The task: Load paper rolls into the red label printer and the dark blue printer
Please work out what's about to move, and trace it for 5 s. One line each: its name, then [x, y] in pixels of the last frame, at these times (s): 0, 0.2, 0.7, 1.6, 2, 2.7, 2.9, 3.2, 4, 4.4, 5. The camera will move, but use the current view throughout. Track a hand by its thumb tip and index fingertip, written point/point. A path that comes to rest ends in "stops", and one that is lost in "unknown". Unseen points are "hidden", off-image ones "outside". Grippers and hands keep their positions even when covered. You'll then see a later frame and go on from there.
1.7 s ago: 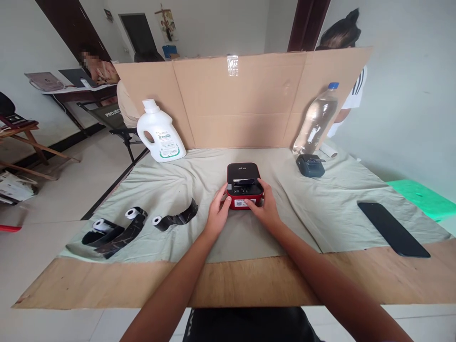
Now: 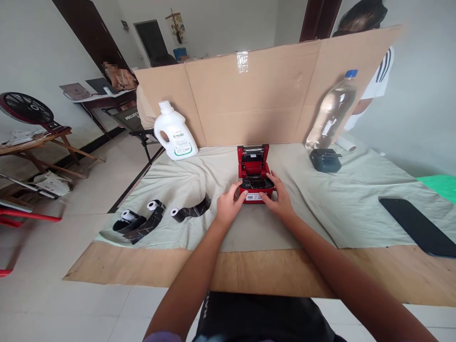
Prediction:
black paper roll with white core: [178, 215] [178, 215] [178, 215] [178, 215] [178, 215] [178, 215] [178, 215] [178, 215] [253, 161] [253, 174] [255, 184]
black paper roll with white core: hidden hidden hidden [180, 173] [177, 183] stops
right hand: [263, 195]/[266, 176] [276, 177]/[271, 166] [257, 179]/[253, 180] [177, 178]/[178, 170] [177, 188]/[175, 181] [175, 190]/[165, 176] [177, 193]/[168, 180] [162, 199]/[158, 193] [255, 164]/[259, 161] [256, 174]/[249, 172] [268, 149]/[266, 149]

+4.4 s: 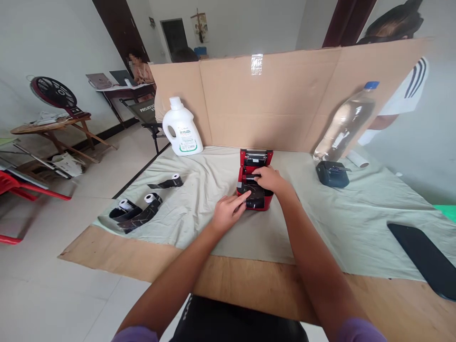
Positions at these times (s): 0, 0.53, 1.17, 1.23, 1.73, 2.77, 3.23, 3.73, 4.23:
black paper roll with white core: [253, 177] [253, 188] [253, 188] [253, 188] [253, 188] [253, 188] [253, 188] [253, 188] hidden
left hand: [243, 202]/[250, 192] [245, 203]/[253, 195] [244, 203]/[256, 198] [245, 203]/[256, 198] [243, 194]/[252, 187] [239, 188]/[242, 173] [239, 189]/[242, 173] [239, 171]/[236, 155] [238, 176]/[241, 179]
right hand: [256, 177]/[250, 175] [271, 153]/[270, 153] [268, 175]/[269, 163] [268, 174]/[267, 164] [269, 172]/[265, 165] [268, 179]/[267, 165] [269, 175]/[269, 164] [271, 166]/[270, 156] [268, 179]/[268, 168]

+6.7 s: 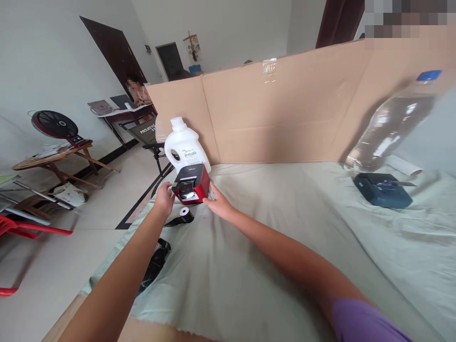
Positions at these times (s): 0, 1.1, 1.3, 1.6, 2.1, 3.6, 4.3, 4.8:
dark blue portable printer: [382, 190] [322, 202] [310, 204] [289, 210] stops
left hand: [172, 186]/[172, 184] outside/[410, 336] outside/[412, 341] outside [360, 312]/[369, 313] [277, 206]/[275, 210] [274, 191]/[274, 204] [275, 195]/[274, 206]

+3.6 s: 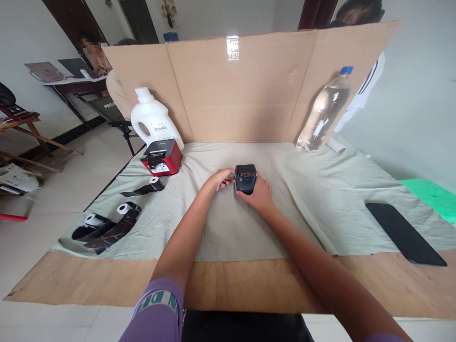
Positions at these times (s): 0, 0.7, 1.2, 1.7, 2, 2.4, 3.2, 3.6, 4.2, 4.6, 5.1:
black paper roll with white core: [156, 184] [156, 184] [156, 184] [156, 184] [156, 184] [156, 184] [156, 184] [156, 182] [229, 160] [245, 168] [243, 165]
nearly empty black paper roll: hidden [244, 169] [244, 169] [244, 169] [249, 171] [249, 168] [156, 204] stops
left hand: [236, 173]/[234, 176] [236, 161]/[236, 173] [236, 165]/[236, 174] [237, 166]/[242, 167] [245, 172]/[247, 172] [247, 174]/[248, 169] [157, 211]/[152, 209] [160, 185]/[158, 177] [230, 160]/[223, 153] [245, 169]/[241, 164] [241, 171]/[239, 163]

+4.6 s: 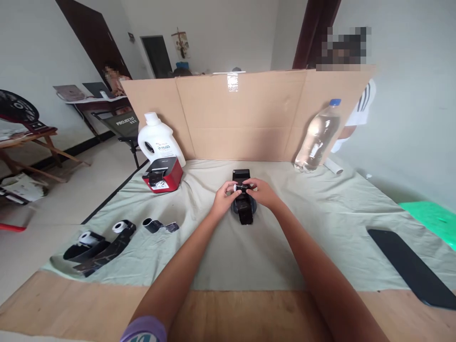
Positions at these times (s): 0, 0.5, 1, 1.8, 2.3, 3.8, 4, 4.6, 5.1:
left hand: [242, 190]/[238, 183] [238, 191]/[237, 183] [237, 192]/[237, 185] [242, 208]/[248, 198] [241, 216]/[249, 214] [240, 216]/[247, 211] [240, 216]/[248, 212] [237, 192]/[233, 186] [238, 191]/[237, 189]
right hand: [248, 189]/[241, 184] [248, 182]/[242, 180] [247, 181]/[242, 182] [248, 180]/[249, 172] [245, 183]/[248, 184] [241, 193]/[242, 183] [242, 194]/[242, 184] [246, 192]/[244, 181] [249, 191]/[248, 180]

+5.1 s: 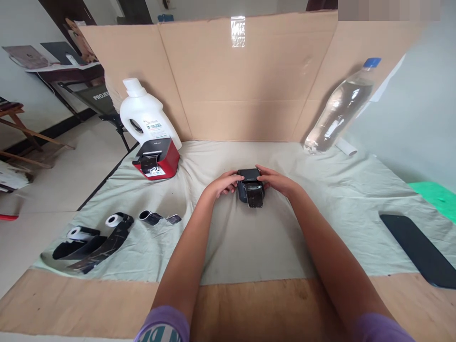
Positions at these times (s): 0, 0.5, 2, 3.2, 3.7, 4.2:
dark blue portable printer: [250, 186] [250, 184] [249, 186] [324, 162] [322, 165] [322, 165]
left hand: [245, 177]/[242, 174] [246, 179]/[243, 174] [243, 179]/[238, 185] [247, 177]/[245, 187] [120, 156]/[129, 157] [136, 167]/[135, 163]
right hand: [257, 177]/[254, 164] [257, 179]/[251, 170] [248, 189]/[257, 175] [313, 169]/[341, 150] [169, 169]/[185, 144] unknown

